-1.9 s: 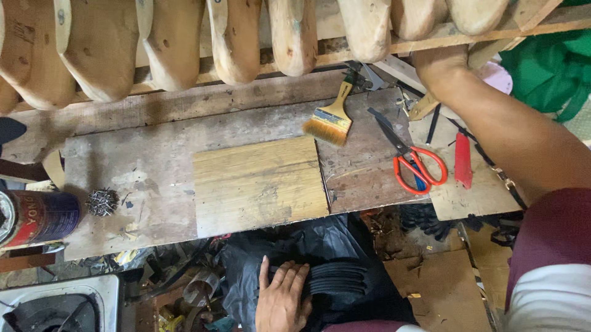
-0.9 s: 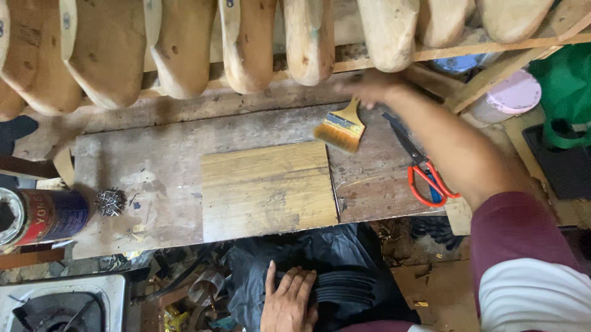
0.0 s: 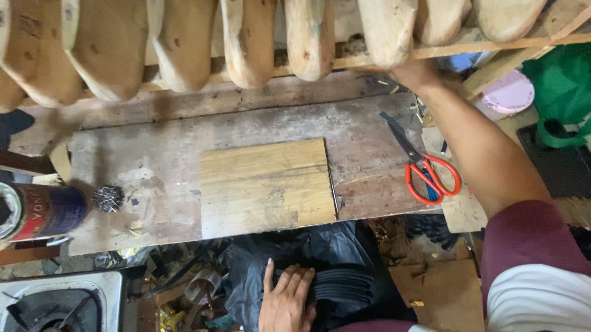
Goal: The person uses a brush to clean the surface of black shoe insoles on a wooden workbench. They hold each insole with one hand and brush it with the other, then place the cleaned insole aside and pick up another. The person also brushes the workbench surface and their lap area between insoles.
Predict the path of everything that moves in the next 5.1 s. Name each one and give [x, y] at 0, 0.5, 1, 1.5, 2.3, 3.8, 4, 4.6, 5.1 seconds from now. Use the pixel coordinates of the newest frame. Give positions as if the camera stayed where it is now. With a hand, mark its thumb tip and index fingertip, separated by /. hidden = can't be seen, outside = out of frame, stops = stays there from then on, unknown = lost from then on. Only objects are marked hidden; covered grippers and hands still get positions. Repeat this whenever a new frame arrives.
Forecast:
wide paintbrush with green-tipped handle: [366, 90] [376, 76] [395, 75] [372, 87] [390, 96] [324, 65] [214, 93] [137, 141] [262, 70]
stack of black soles: [329, 285] [309, 252] [283, 184] [283, 182] [281, 182] [280, 176] [277, 171] [265, 173] [272, 173]
left hand: [308, 309]/[310, 270] [282, 279]/[284, 236] [274, 206]/[267, 173] [273, 205]/[268, 171] [274, 205]/[266, 171] [273, 198]/[266, 162] [270, 193]/[262, 156] [263, 191]/[253, 153] [267, 195]/[258, 158]
right hand: [381, 52]/[387, 34] [374, 51]/[384, 21] [393, 45]/[401, 23] [383, 67]/[387, 64] [398, 68]/[403, 62] [321, 41]/[318, 39] [224, 67]/[219, 69] [126, 117]/[136, 118] [274, 44]/[283, 46]

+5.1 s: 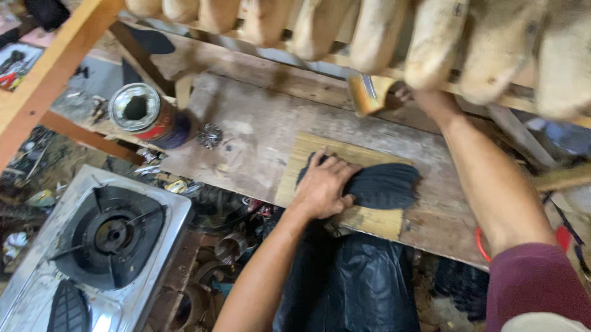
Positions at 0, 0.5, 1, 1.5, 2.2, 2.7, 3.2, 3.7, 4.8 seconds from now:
wide paintbrush with green-tipped handle: [377, 92] [455, 112] [460, 194] [449, 217] [449, 217] [449, 217] [449, 217] [449, 217] [456, 193]
stack of black soles: [366, 185] [369, 191] [385, 217] [375, 313] outside outside outside outside hidden
left hand: [352, 202]/[358, 167] [357, 211]/[362, 171] [374, 240]/[374, 203] outside/[367, 285] outside/[372, 322] outside outside [285, 289]/[291, 277] [286, 312]/[279, 291]
right hand: [402, 75]/[406, 79] [457, 137]/[472, 137] [450, 253]/[453, 222] outside/[437, 309] outside outside outside outside [443, 218]/[466, 200]

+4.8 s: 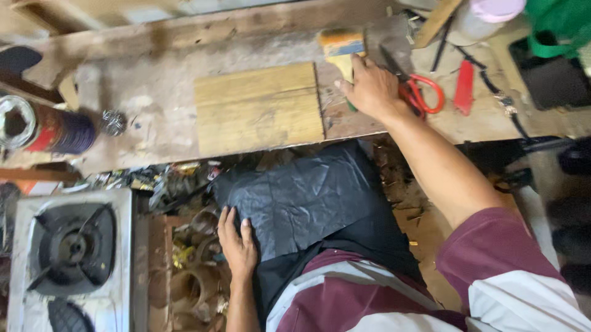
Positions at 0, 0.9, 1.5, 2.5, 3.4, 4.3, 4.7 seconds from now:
wide paintbrush with green-tipped handle: [345, 57] [303, 177] [284, 183] [279, 176] [306, 254] [262, 154] [243, 180]
left hand: [245, 222]/[233, 209] [221, 229]/[216, 218] [245, 248]/[232, 238] [246, 245]/[234, 233] [230, 259]/[225, 249] [276, 252]/[275, 242] [272, 252]/[269, 242]
right hand: [342, 85]/[356, 59] [337, 171]/[326, 165] [285, 189]/[286, 180] [275, 185]/[280, 182] [293, 244]/[289, 237] [256, 166]/[260, 158] [236, 171]/[244, 167]

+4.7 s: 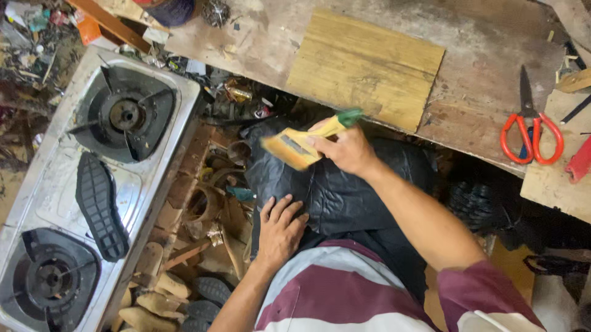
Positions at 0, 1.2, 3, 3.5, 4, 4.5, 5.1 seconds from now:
wide paintbrush with green-tipped handle: [305, 144] [362, 163] [448, 125] stops
stack of black soles: hidden hidden outside outside outside outside [401, 198]
right hand: [314, 134]/[321, 134] [365, 165]/[368, 157] outside outside outside outside [408, 204]/[423, 170]

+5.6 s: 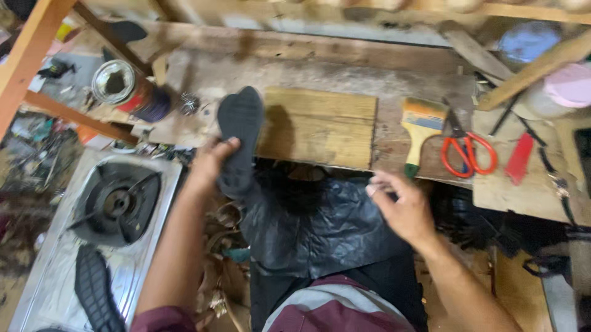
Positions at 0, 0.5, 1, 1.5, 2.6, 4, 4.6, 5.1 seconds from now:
wide paintbrush with green-tipped handle: [421, 127] [420, 126] [419, 121] [416, 118] [437, 84] [328, 125] [361, 67] [387, 47]
stack of black soles: [239, 140] [223, 126] [223, 124] [226, 102] stops
single black sole: hidden hidden hidden hidden [320, 115] [340, 104] [332, 117] [334, 117]
left hand: [234, 143]/[235, 139] [222, 126]/[212, 127] [188, 159]/[210, 151] [205, 137]/[217, 136] [308, 151]/[293, 134] [316, 159]/[301, 138] stops
right hand: [370, 189]/[375, 172] [424, 152]/[413, 132] [420, 148]/[406, 133] [416, 148]/[406, 131] [423, 90]/[429, 96] [331, 122]/[345, 125] [349, 86]/[359, 90] [371, 67]/[382, 74]

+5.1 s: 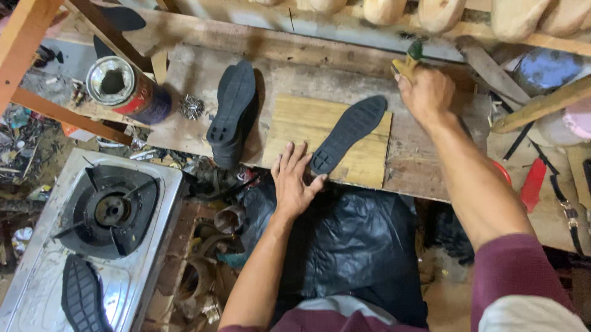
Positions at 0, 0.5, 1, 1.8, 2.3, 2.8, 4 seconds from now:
wide paintbrush with green-tipped handle: [407, 65] [337, 161] [352, 149] [321, 169] [306, 199] [352, 121] [329, 230]
single black sole: [347, 135] [350, 133] [353, 127] [331, 150] [333, 158] [328, 163] [431, 154]
left hand: [324, 179]/[310, 155] [317, 182]/[311, 152] [315, 182]/[310, 152] [295, 196]/[295, 184] [283, 197]/[299, 187] [302, 194]/[302, 184] [435, 206]/[443, 189]
right hand: [388, 83]/[399, 91] [333, 166]/[345, 164] [331, 169]/[339, 173] [324, 168]/[333, 164] [312, 209]/[315, 199] [346, 129]/[350, 129] [347, 243]/[352, 235]

